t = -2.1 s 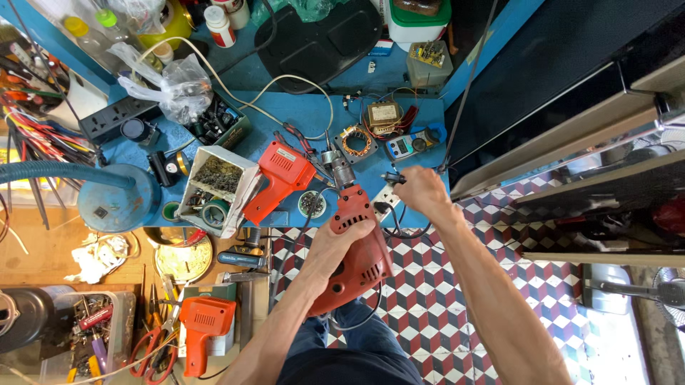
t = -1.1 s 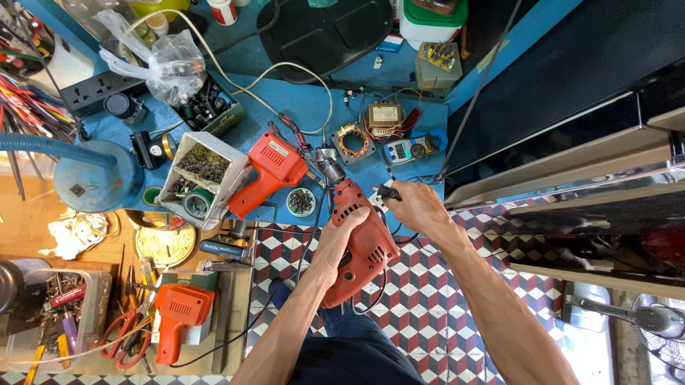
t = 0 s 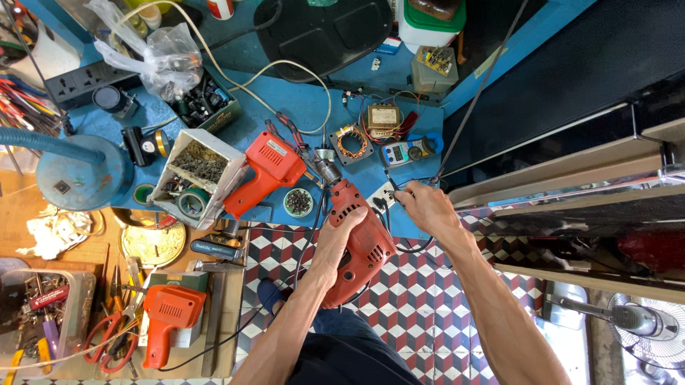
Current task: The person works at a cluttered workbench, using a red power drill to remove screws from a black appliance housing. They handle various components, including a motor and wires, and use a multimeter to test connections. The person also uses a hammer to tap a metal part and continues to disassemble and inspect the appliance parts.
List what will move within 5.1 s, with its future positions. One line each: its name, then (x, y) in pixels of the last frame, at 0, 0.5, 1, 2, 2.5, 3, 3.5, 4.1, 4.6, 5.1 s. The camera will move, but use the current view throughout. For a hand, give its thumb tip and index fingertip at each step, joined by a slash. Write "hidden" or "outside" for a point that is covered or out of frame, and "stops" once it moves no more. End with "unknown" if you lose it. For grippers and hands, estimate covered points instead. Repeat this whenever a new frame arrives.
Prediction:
red power drill: (358, 238) (359, 238) (363, 237) (362, 235) (355, 252) (327, 305) (359, 324) (355, 369) (354, 296) (355, 260)
white power strip: (383, 198) (385, 198) (386, 197) (387, 198) (390, 186) (394, 182) (409, 203) stops
left hand: (362, 216)/(359, 211) (365, 214)/(363, 210) (367, 213)/(365, 210) (368, 212)/(366, 211) (360, 233)/(357, 224) (318, 279)/(327, 270) (346, 319)/(357, 295) (343, 350)/(342, 321) (350, 280)/(342, 259) (353, 238)/(350, 229)
right hand: (399, 192)/(405, 194) (395, 194)/(405, 201) (389, 195)/(404, 196) (390, 197)/(400, 199) (405, 171)/(415, 176) (408, 164)/(421, 155) (362, 373)/(358, 333) (423, 383)/(409, 351) (438, 151)/(433, 150) (427, 145)/(430, 152)

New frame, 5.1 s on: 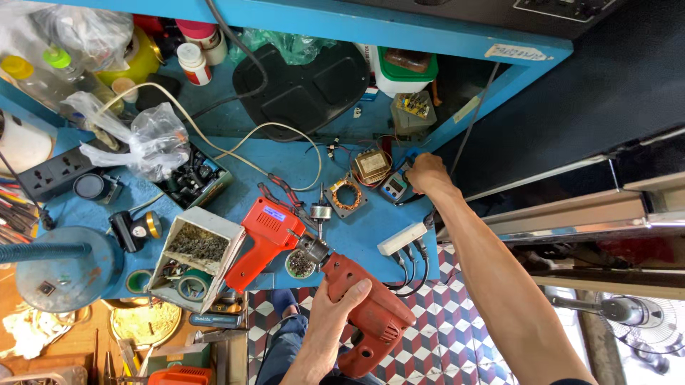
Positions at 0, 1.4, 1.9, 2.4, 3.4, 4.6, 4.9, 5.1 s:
red power drill: (366, 304) (366, 296) (370, 299) (367, 308) outside outside outside outside
left hand: (361, 284)/(355, 271) (367, 276)/(355, 262) (370, 280)/(359, 267) (368, 286)/(357, 274) outside outside outside outside
right hand: (413, 174)/(417, 181) (423, 180)/(408, 176) (419, 182)/(409, 179) (427, 185)/(418, 174) outside outside outside outside

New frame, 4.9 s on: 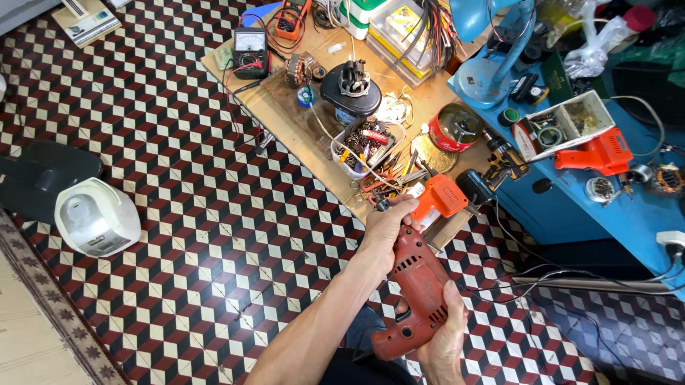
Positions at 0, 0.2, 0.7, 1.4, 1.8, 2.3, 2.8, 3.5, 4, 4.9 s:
red power drill: (421, 283) (428, 248) (486, 228) (476, 236) (466, 229) (459, 226) (442, 184) (431, 203) (423, 200) (404, 202)
left hand: (414, 202)/(411, 200) (426, 175)/(422, 175) (410, 132)/(408, 146) (408, 157)/(407, 165) (409, 163)/(412, 167) (437, 125)/(440, 117) (465, 115)/(463, 145) (453, 131)/(452, 157) (439, 124)/(442, 146) (414, 122)/(411, 138)
right hand: (454, 283)/(423, 270) (461, 246)/(431, 238) (519, 230)/(486, 224) (510, 238)/(480, 234) (498, 236)/(474, 231) (488, 235)/(469, 230) (463, 209)/(447, 210) (435, 228)/(427, 232) (441, 232)/(424, 223) (420, 225)/(404, 221)

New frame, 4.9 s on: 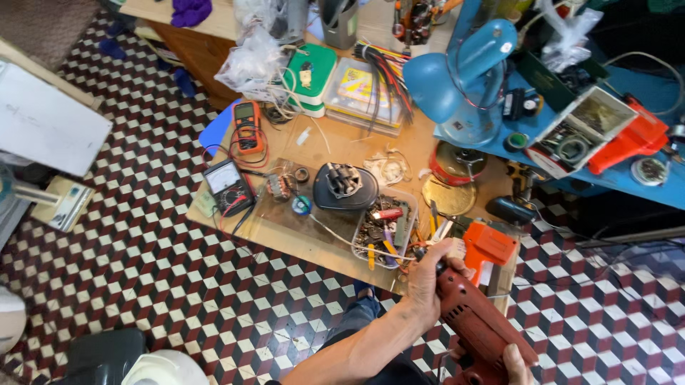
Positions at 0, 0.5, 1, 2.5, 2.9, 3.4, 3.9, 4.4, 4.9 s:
red power drill: (478, 323) (484, 335) (506, 342) (520, 340) (518, 335) (521, 328) (528, 325) (525, 315) (496, 297)
left hand: (444, 240)/(448, 253) (458, 246)/(458, 263) (468, 258)/(489, 272) (474, 261)/(484, 265) (474, 253)/(484, 257) (478, 244)/(488, 249) (485, 242)/(494, 249) (479, 229)/(486, 236) (411, 240)/(421, 244)
right hand: (508, 336)/(478, 317) (515, 356)/(488, 336) (530, 364)/(505, 343) (544, 362)/(524, 345) (542, 361)/(523, 348) (544, 357)/(524, 345) (549, 355)/(527, 341) (552, 345)/(532, 330) (521, 311)/(504, 294)

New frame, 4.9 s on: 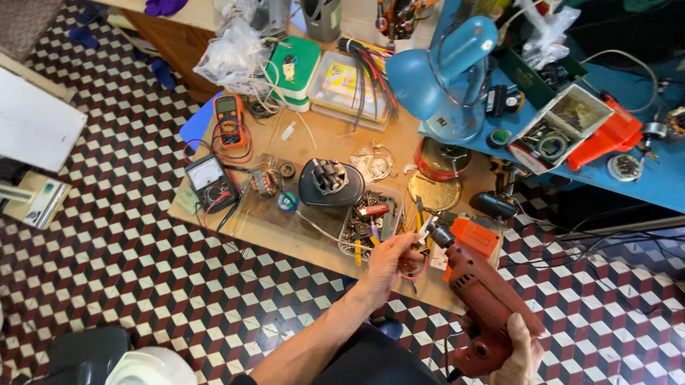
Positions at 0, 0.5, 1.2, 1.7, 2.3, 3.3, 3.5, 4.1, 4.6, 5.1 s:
red power drill: (489, 297) (474, 281) (472, 293) (395, 230) (388, 227) (373, 212) stops
small round metal motor: (330, 176) (330, 176) (330, 176) (333, 175) (337, 174) (325, 169) (328, 172) (336, 130) (325, 132) (334, 138)
black oval appliance housing: (331, 185) (331, 185) (331, 185) (342, 180) (343, 176) (331, 189) (331, 191) (343, 183) stops
left hand: (408, 237)/(417, 241) (328, 216)/(307, 166) (325, 201)/(336, 142) (327, 195)/(333, 135) (332, 192)/(330, 133) (313, 181)/(315, 175) (315, 188)/(314, 178) (291, 210)/(294, 206) (265, 213)/(264, 216) (303, 200)/(310, 208)
right hand: (514, 313)/(498, 295) (499, 286)/(481, 278) (487, 304)/(477, 292) (413, 231)/(400, 232) (397, 239)/(393, 247) (304, 175)/(339, 150) (311, 177)/(341, 152) (315, 126)/(351, 110) (314, 137)/(335, 112) (310, 197)/(316, 193)

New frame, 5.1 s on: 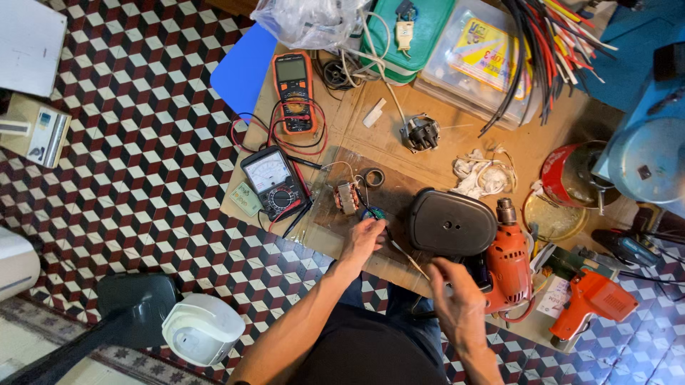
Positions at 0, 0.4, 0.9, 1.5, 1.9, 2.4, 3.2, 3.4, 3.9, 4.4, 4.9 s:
red power drill: (510, 264) (510, 264) (507, 281) (497, 280) (495, 279) (496, 277) (492, 267) stops
off-white power cord: (415, 265) (401, 268) (429, 288) (415, 297) (409, 271) (424, 263) (405, 278) (402, 288) (406, 298) (435, 297) (435, 297)
left hand: (380, 223)/(382, 226) (375, 223)/(380, 228) (428, 284)/(434, 286) (417, 279)/(424, 278) (410, 278)/(417, 271) (428, 270)/(423, 277) (403, 284)/(406, 283) (387, 285)/(391, 287) (390, 302)/(391, 286) (400, 315)/(393, 288) (450, 341)/(449, 329)
right hand: (430, 269)/(433, 258) (418, 293)/(421, 276) (461, 313)/(450, 317) (473, 324)/(457, 319) (465, 320)/(450, 318) (444, 313)/(450, 305) (451, 321)/(456, 302) (446, 335)/(470, 308) (397, 367)/(402, 349) outside outside

